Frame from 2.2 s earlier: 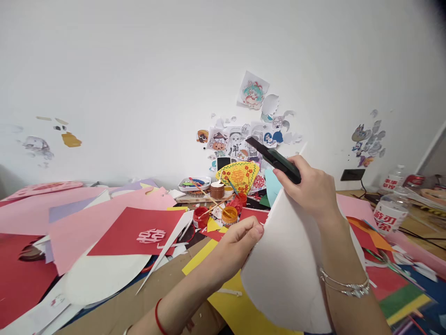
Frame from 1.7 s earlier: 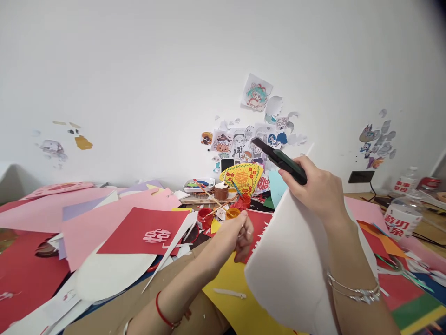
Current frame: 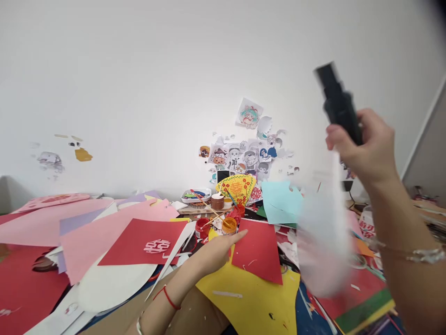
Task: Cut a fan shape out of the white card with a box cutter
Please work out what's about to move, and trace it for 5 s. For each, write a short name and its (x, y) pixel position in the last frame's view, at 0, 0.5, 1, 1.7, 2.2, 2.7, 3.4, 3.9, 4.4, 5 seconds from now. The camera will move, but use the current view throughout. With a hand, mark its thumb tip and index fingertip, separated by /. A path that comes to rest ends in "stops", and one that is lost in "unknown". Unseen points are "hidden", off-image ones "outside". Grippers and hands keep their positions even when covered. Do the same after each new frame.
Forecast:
white fan-shaped card: (323, 223) (284, 288) outside (204, 239) (257, 179) (245, 184) outside outside outside outside
dark green box cutter: (339, 107) (305, 178) (282, 225) (299, 245) (323, 237) (321, 237) (277, 267) (268, 261) stops
left hand: (224, 254)/(247, 236) (227, 211)/(225, 203) outside/(147, 325) (254, 237)/(249, 211) (293, 254)/(304, 230) (333, 325)/(344, 297) (239, 326)/(240, 311) (247, 271)/(247, 275) (238, 250)/(235, 259) (243, 256)/(242, 262)

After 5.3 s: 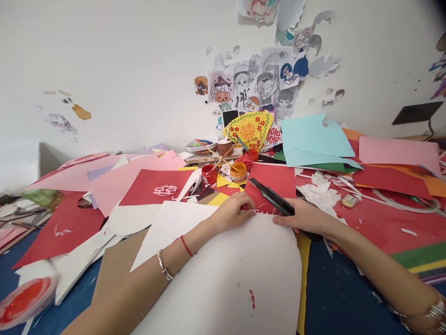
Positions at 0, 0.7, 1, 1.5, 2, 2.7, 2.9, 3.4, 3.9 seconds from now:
left hand: (254, 212)/(255, 214) (247, 212)/(249, 212) (248, 210)/(249, 214) (235, 193)/(238, 198) (245, 210)/(245, 212) (236, 189)/(237, 198) (245, 200)/(249, 203) (262, 213)/(263, 215) (257, 209)/(261, 214)

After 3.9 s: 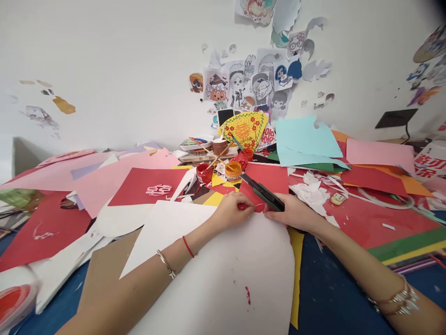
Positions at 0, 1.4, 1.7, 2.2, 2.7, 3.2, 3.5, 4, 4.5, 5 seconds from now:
white fan-shaped card: (217, 272) (215, 269) (213, 266) (209, 267) (207, 269) (206, 262) (206, 263) (208, 263) stops
dark green box cutter: (270, 199) (269, 197) (270, 197) (270, 197) (273, 198) (274, 198) (277, 197) (278, 199) (288, 196) (285, 195)
left hand: (251, 208)/(255, 213) (249, 197)/(247, 204) (236, 192)/(247, 190) (258, 211)/(256, 217) (255, 199)/(250, 205) (259, 200)/(256, 205) (247, 193)/(256, 191) (265, 204)/(264, 208) (265, 201)/(268, 203) (257, 186)/(259, 191)
right hand: (267, 214)/(267, 211) (269, 213)/(268, 210) (269, 213)/(268, 211) (270, 214)/(270, 211) (271, 216)/(269, 211) (275, 219)/(271, 211) (276, 218)/(272, 210) (279, 221)/(276, 211) (278, 213)/(279, 204) (275, 213)/(276, 205)

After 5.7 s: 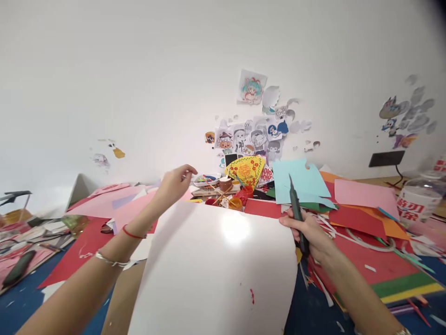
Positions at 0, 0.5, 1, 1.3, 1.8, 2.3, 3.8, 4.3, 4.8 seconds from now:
white fan-shaped card: (217, 270) (275, 274) (279, 266) (261, 245) stops
dark green box cutter: (297, 212) (396, 179) (300, 206) (256, 199) (277, 224) stops
left hand: (189, 175)/(196, 176) (143, 196)/(150, 193) (194, 214)/(184, 230) (201, 202)/(206, 216) (182, 200)/(191, 206) (163, 203)/(176, 199) (165, 208)/(178, 204) (146, 212)/(151, 205) (148, 207)/(168, 196)
right hand: (279, 218)/(290, 217) (354, 184)/(374, 189) (306, 218)/(308, 215) (263, 202)/(259, 197) (194, 210)/(188, 208) (193, 214)/(184, 197) (176, 194)/(177, 185) (183, 183)/(179, 190) (167, 212)/(163, 204)

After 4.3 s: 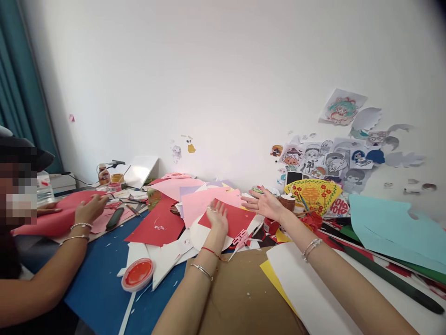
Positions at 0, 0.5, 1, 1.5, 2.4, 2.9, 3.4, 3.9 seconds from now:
left hand: (215, 203)/(218, 198) (221, 198)/(236, 194) (225, 196)/(244, 192) (230, 194)/(253, 191) (248, 206)/(241, 187) (252, 218)/(260, 198) (245, 204)/(248, 204) (262, 216)/(262, 211)
right hand: (256, 185)/(245, 190) (237, 209)/(231, 200) (231, 192)/(227, 184) (253, 192)/(249, 182) (261, 186)/(253, 186) (251, 182)/(253, 187) (249, 209)/(243, 207) (269, 204)/(260, 200)

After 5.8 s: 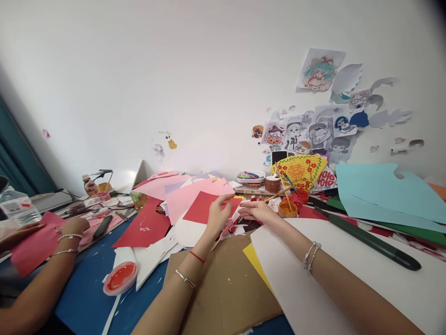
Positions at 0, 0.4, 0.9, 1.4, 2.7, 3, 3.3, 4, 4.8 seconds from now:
left hand: (231, 202)/(236, 195) (241, 210)/(244, 210) (238, 215)/(240, 202) (244, 218)/(244, 209) (242, 216)/(241, 214) (243, 214)/(241, 211) (242, 213)/(241, 208) (246, 217)/(245, 215) (241, 210)/(245, 212)

